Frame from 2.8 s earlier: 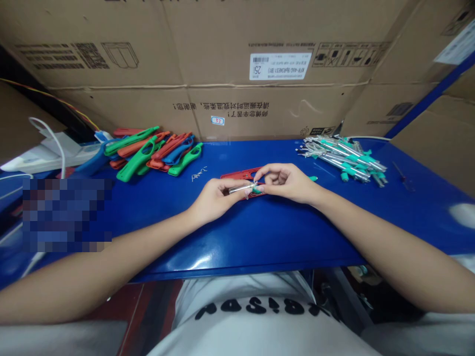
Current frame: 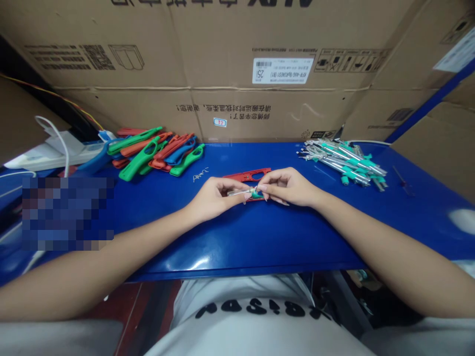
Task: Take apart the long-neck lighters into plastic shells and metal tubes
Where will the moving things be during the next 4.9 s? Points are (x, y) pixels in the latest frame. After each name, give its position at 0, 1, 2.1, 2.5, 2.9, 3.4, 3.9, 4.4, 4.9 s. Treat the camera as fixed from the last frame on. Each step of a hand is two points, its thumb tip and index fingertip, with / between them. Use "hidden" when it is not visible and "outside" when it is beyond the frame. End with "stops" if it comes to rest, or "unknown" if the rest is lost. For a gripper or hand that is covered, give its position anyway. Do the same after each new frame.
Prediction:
left hand: (253, 198)/(252, 192) (254, 198)/(256, 192) (257, 197)/(258, 193) (246, 195)/(250, 188) (241, 204)/(244, 193) (245, 198)/(245, 197) (240, 197)/(243, 197) (246, 199)/(247, 199) (244, 200)/(245, 199)
right hand: (258, 191)/(260, 194) (254, 193)/(260, 194) (253, 188)/(261, 192) (258, 178)/(258, 185) (260, 175)/(259, 180) (257, 186)/(253, 179) (256, 189)/(253, 180) (253, 191)/(252, 181) (252, 192)/(252, 180)

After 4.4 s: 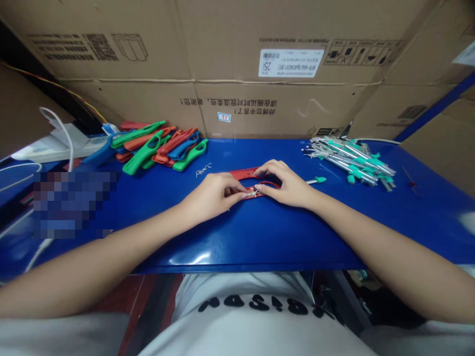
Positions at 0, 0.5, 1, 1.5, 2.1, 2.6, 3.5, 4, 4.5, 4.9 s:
left hand: (249, 195)/(250, 195) (247, 197)/(248, 195) (249, 195)/(249, 196) (247, 192)/(245, 190) (253, 205)/(263, 195) (253, 205)/(265, 194) (253, 202)/(265, 193) (237, 177)/(240, 174) (237, 181)/(237, 178) (232, 185)/(236, 182)
right hand: (257, 187)/(256, 178) (255, 188)/(255, 177) (254, 190)/(255, 178) (276, 171)/(266, 168) (275, 192)/(271, 191) (273, 190)/(272, 193) (273, 189)/(269, 190) (273, 190)/(270, 192) (274, 176)/(262, 177) (271, 179)/(264, 182)

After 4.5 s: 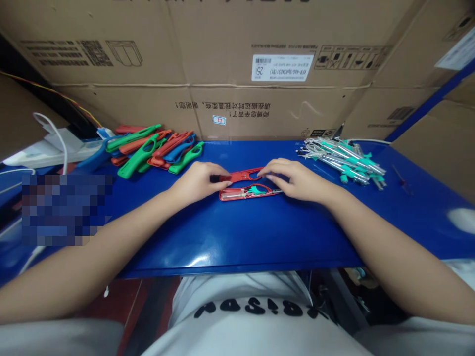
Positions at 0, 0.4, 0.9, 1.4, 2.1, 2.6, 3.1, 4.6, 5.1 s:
red lighter shell half with inner mechanism: (246, 194) (246, 194) (246, 194) (248, 198) (248, 198) (249, 193) (248, 183) (250, 188) (234, 176)
red lighter shell cover half: (241, 176) (240, 179) (242, 172) (246, 191) (246, 195) (249, 190) (248, 180) (250, 185) (234, 174)
left hand: (232, 183)/(233, 180) (227, 187)/(231, 184) (235, 180)/(240, 163) (242, 200)/(243, 194) (238, 204)/(240, 197) (234, 199)/(235, 196) (240, 189)/(239, 187) (244, 193)/(248, 182) (233, 181)/(235, 177)
right hand: (268, 178)/(257, 179) (266, 181)/(260, 184) (259, 172)/(265, 170) (258, 198)/(254, 184) (258, 201)/(255, 189) (262, 196)/(256, 191) (263, 186)/(258, 180) (261, 183)/(265, 186) (284, 165)/(285, 161)

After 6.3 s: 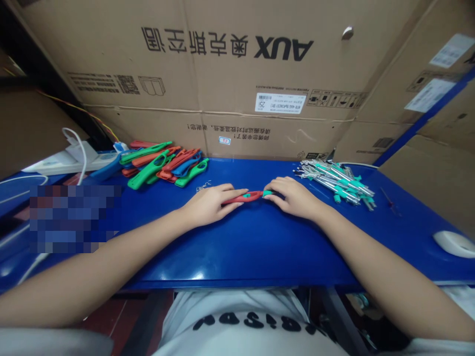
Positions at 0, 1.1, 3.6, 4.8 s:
red lighter shell half with inner mechanism: (241, 199) (243, 211) (249, 200) (248, 203)
red lighter shell cover half: (241, 197) (243, 209) (249, 197) (248, 200)
metal tube with green collar: (273, 194) (271, 204) (292, 195) (292, 194)
small screwdriver with dark red handle: (390, 202) (390, 202) (404, 142) (226, 171)
left hand: (241, 203)/(249, 191) (241, 214)/(248, 203) (240, 203)/(244, 193) (241, 207)/(247, 202)
right hand: (264, 197)/(263, 195) (263, 207)/(260, 211) (404, 133)/(394, 128) (223, 162)/(230, 165)

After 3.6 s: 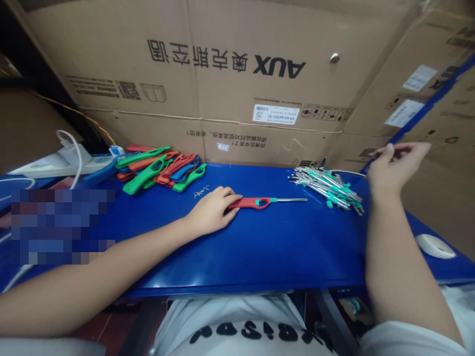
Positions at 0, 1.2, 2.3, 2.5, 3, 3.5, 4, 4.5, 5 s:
metal tube with green collar: (289, 200) (289, 200) (299, 197) (299, 197) (300, 196) (298, 197) stops
small screwdriver with dark red handle: (386, 153) (219, 176) (255, 180) (255, 180) (259, 181) (251, 180) (250, 181) (250, 182) (247, 185)
left hand: (238, 208)/(242, 198) (239, 212)/(245, 207) (241, 199)/(241, 201) (242, 201)/(242, 204) (247, 209)/(247, 210) (247, 212)/(246, 213) (242, 215)/(246, 202) (244, 218)/(246, 207) (245, 218)/(240, 211)
right hand: (386, 145)/(377, 140) (222, 167)/(229, 171) (265, 158)/(263, 170) (264, 158)/(263, 171) (259, 164)/(256, 159) (245, 181)/(242, 158) (246, 182)/(241, 161) (245, 184)/(240, 164) (242, 188)/(233, 165)

